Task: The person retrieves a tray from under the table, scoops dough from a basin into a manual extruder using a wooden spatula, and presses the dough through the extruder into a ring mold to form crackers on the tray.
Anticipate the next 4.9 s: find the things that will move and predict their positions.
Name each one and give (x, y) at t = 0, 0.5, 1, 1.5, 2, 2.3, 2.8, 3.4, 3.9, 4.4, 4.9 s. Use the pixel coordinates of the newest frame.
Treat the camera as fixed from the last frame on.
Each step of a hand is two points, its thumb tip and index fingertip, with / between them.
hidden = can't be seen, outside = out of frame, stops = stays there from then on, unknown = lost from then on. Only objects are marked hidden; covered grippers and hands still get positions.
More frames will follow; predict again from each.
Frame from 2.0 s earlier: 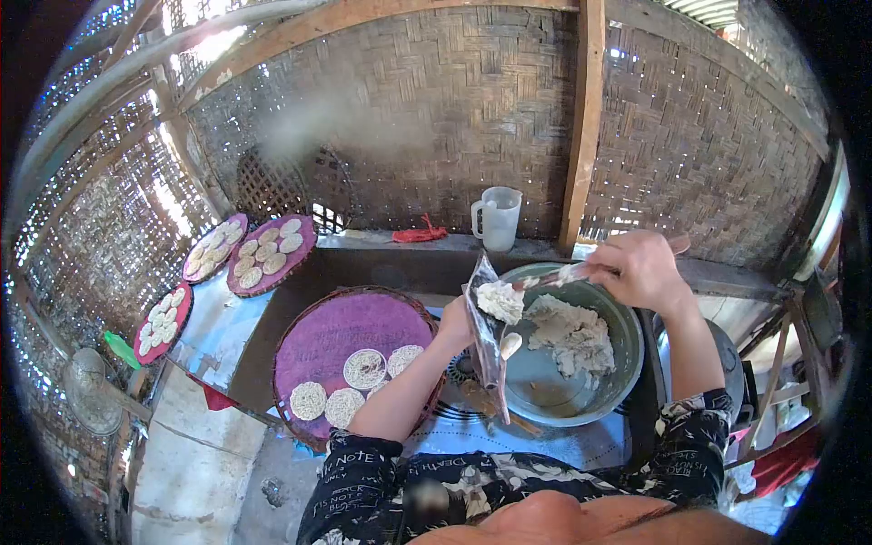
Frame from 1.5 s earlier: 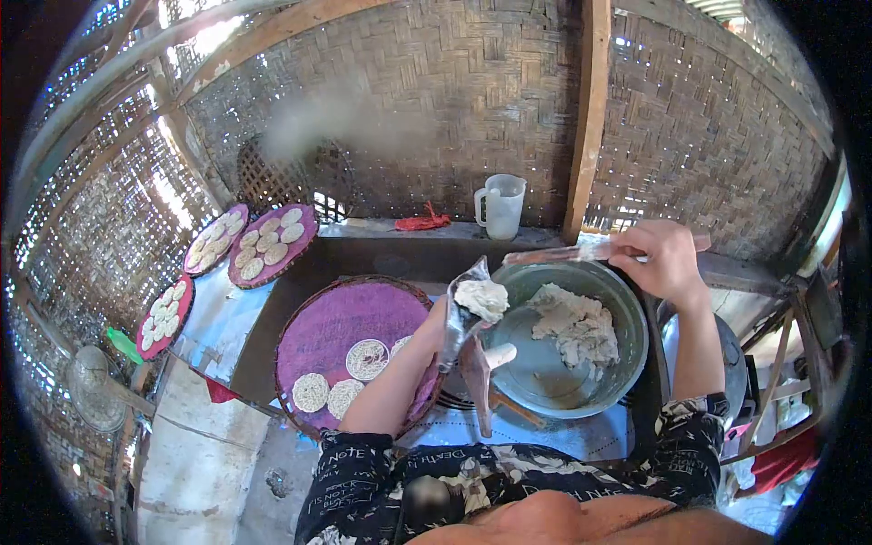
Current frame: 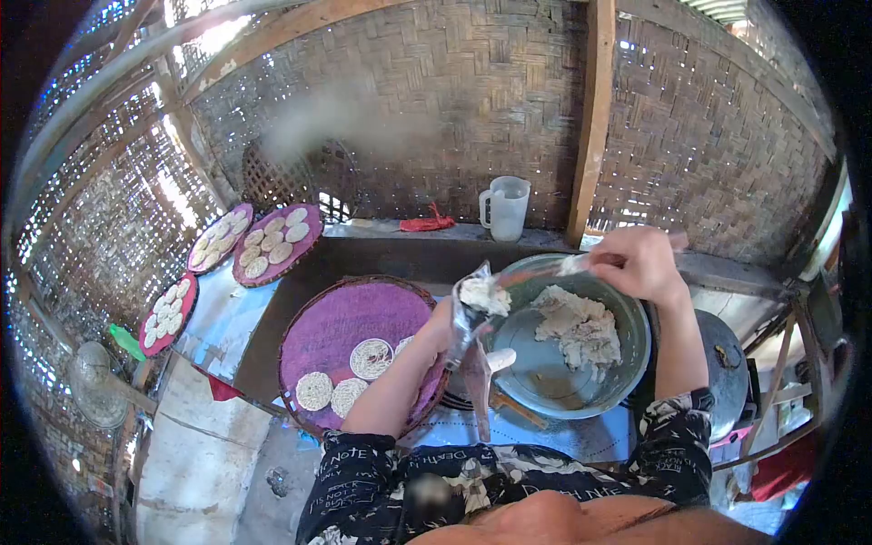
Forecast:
wooden spatula: (583, 263) (574, 272) (582, 253) (558, 273) (525, 285) (558, 281) (560, 284) (579, 313) hidden hidden hidden
dark two-handled extruder body: (469, 311) (468, 309) (463, 300) (492, 309) (498, 294) (488, 288) (497, 290) (433, 272) (361, 382) (353, 386) (306, 326)
wooden plunger with white piston: (480, 371) (483, 370) (476, 360) (490, 368) (521, 343) (513, 338) (519, 341) (484, 329) (450, 387) (374, 377) (299, 317)
left hand: (489, 311)/(495, 295) (488, 310)/(492, 298) (477, 298)/(481, 289) (495, 309)/(492, 299) (503, 294)/(502, 272) (495, 290)/(489, 270) (506, 293)/(502, 273) (465, 286)/(461, 274) (392, 379)/(385, 332) (381, 413)/(369, 377) (325, 347)/(320, 321)
right hand: (591, 273)/(593, 264) (585, 280)/(587, 264) (595, 261)/(597, 249) (547, 288)/(550, 281) (541, 306)/(538, 303) (572, 297)/(578, 292) (569, 298)/(573, 297) (584, 324)/(590, 319) (515, 356)/(445, 382) (396, 436)/(373, 366) (308, 372)/(320, 315)

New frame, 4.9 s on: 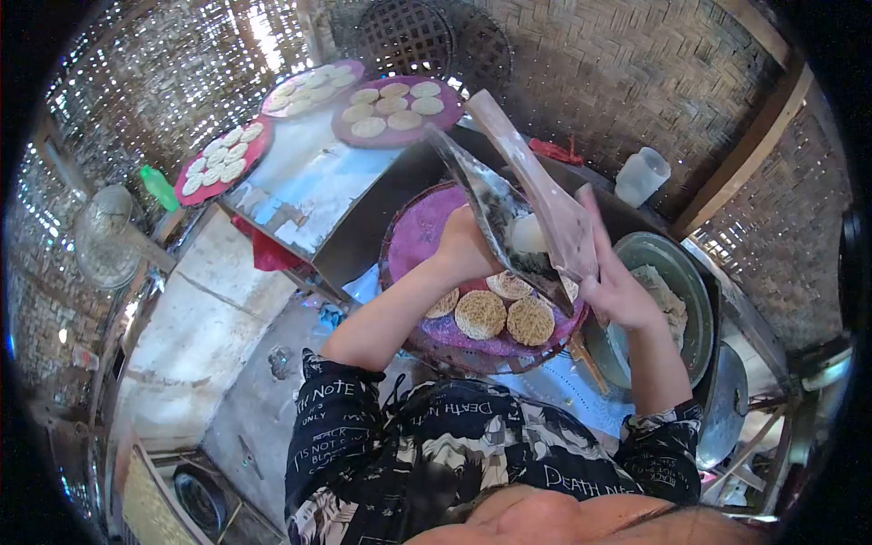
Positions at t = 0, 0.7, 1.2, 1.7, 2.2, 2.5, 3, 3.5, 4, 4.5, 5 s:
dark two-handled extruder body: (499, 222) (533, 244) (523, 250) (518, 257) (458, 223) (378, 262) (320, 276) (321, 279) (328, 274) (398, 223) (471, 236)
wooden plunger with white piston: (556, 218) (563, 230) (550, 241) (538, 247) (484, 214) (346, 239) (291, 272) (292, 269) (300, 264) (439, 219) (502, 216)
white ring mold: (510, 279) (510, 279) (510, 279) (510, 279) (510, 279) (510, 279) (513, 273) (461, 251) (466, 255) (462, 255) (457, 254)
left hand: (520, 256)/(520, 222) (476, 131)/(502, 147) (471, 153)/(491, 173) (457, 153)/(482, 175) (471, 217)/(474, 210) (366, 235)/(381, 230) (334, 262)/(335, 272) (335, 263)/(323, 275) (342, 252)/(343, 254) (414, 242)/(402, 211) (392, 134)/(432, 136)
right hand: (573, 296)/(567, 223) (591, 260)/(571, 275) (569, 268)/(563, 296) (556, 276)/(556, 289) (534, 249)/(525, 235) (537, 261)/(545, 261) (533, 258)/(538, 257) (486, 236)/(489, 234) (487, 245)/(492, 242) (467, 249)/(435, 280) (537, 229)/(522, 263)

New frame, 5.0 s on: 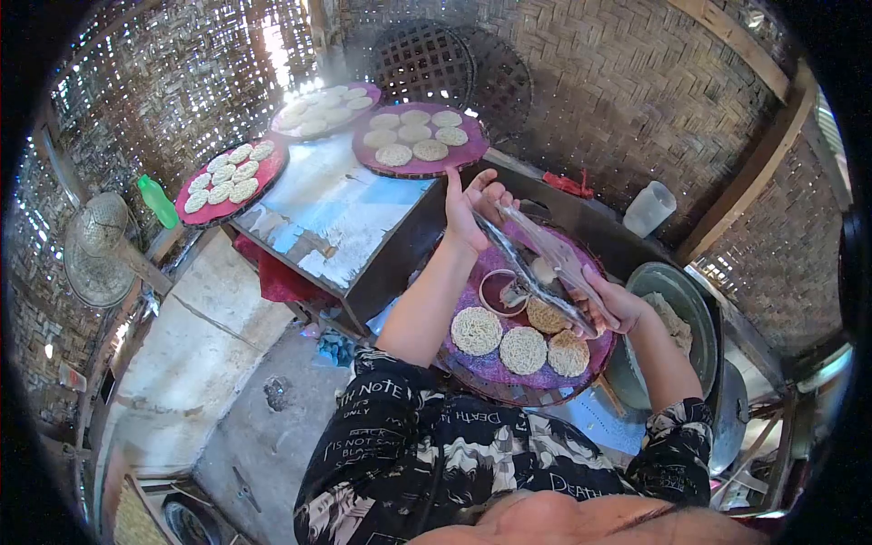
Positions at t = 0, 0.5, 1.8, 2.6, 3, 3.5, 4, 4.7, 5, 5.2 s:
dark two-handled extruder body: (526, 275) (508, 266) (521, 279) (368, 302) (350, 313) (339, 323) (351, 319) (604, 278) (618, 320) (695, 337)
wooden plunger with white piston: (556, 256) (528, 255) (540, 271) (339, 304) (320, 313) (308, 325) (322, 321) (636, 327) (756, 350) (739, 343)
white ring mold: (504, 292) (504, 292) (504, 292) (503, 292) (496, 273) (454, 283) stops
left hand: (446, 166)/(491, 173) (423, 170)/(461, 177) (446, 186)/(484, 193) (347, 284)/(346, 290) (331, 300)/(339, 291) (331, 316)/(327, 301) (353, 319)/(344, 305) (586, 323)/(583, 306) (629, 337)/(633, 313) (706, 348)/(711, 322)
right hand: (586, 268)/(566, 300) (555, 265)/(545, 298) (572, 288)/(572, 304) (527, 283)/(534, 284) (521, 264)/(526, 264) (478, 270)/(481, 268) (482, 267)/(487, 260) (632, 341)/(640, 317) (790, 327)/(801, 312) (772, 351)/(774, 348)

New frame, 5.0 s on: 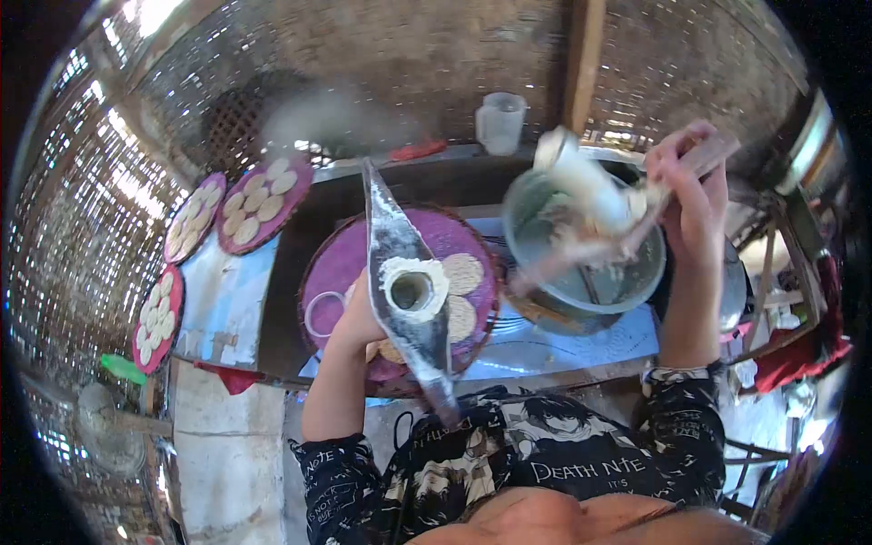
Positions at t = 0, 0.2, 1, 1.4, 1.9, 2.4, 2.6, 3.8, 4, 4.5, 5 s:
wooden spatula: hidden hidden hidden hidden (574, 260) (559, 248) (562, 242) (605, 244) (634, 228) (625, 216) (657, 183)
dark two-handled extruder body: (409, 290) (482, 269) (466, 333) (484, 301) (470, 297) (444, 310) (447, 311) (443, 299) (521, 260) (544, 268) (500, 248)
wooden plunger with white piston: (620, 225) (605, 222) (549, 300) (562, 285) (555, 285) (535, 289) (536, 290) (508, 307) (517, 313) (539, 329) (529, 318)
left hand: (429, 299)/(430, 271) (518, 269)/(512, 233) (506, 324)/(478, 309) (524, 309)/(496, 285) (499, 296)/(489, 286) (483, 311)/(464, 296) (486, 315)/(464, 299) (475, 291)/(459, 274) (536, 268)/(516, 247) (559, 275)/(543, 246) (521, 252)/(514, 230)
right hand: (661, 164)/(674, 134) (669, 203)/(675, 196) (582, 273)/(582, 270) (607, 256)/(609, 254) (583, 288)/(584, 283) (567, 259)/(567, 261) (570, 252)/(568, 253) (615, 253)/(615, 259) (656, 234)/(640, 241) (641, 226)/(622, 209) (667, 198)/(669, 188)

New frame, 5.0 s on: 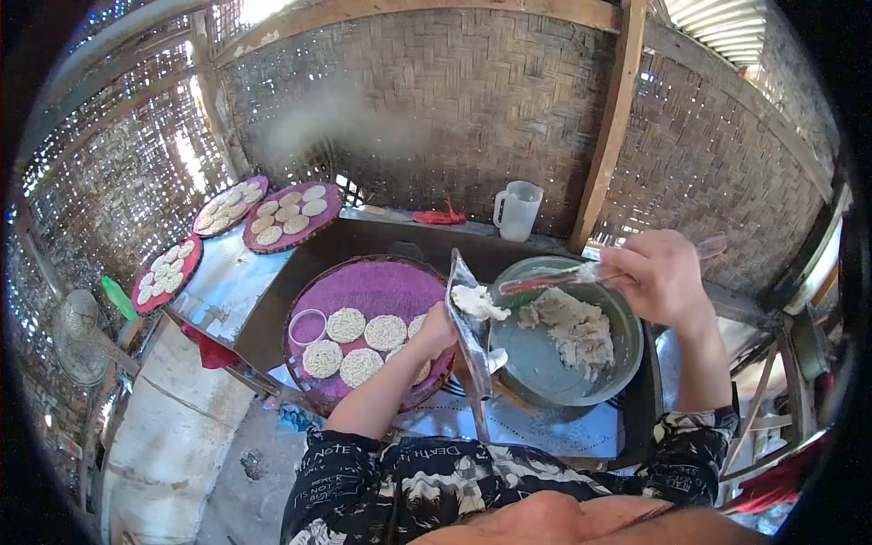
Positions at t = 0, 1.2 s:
dark two-handled extruder body: (467, 313) (499, 324)
left hand: (484, 321)/(485, 302) (509, 326)/(505, 311)
right hand: (607, 285)/(610, 275) (557, 314)/(549, 298)

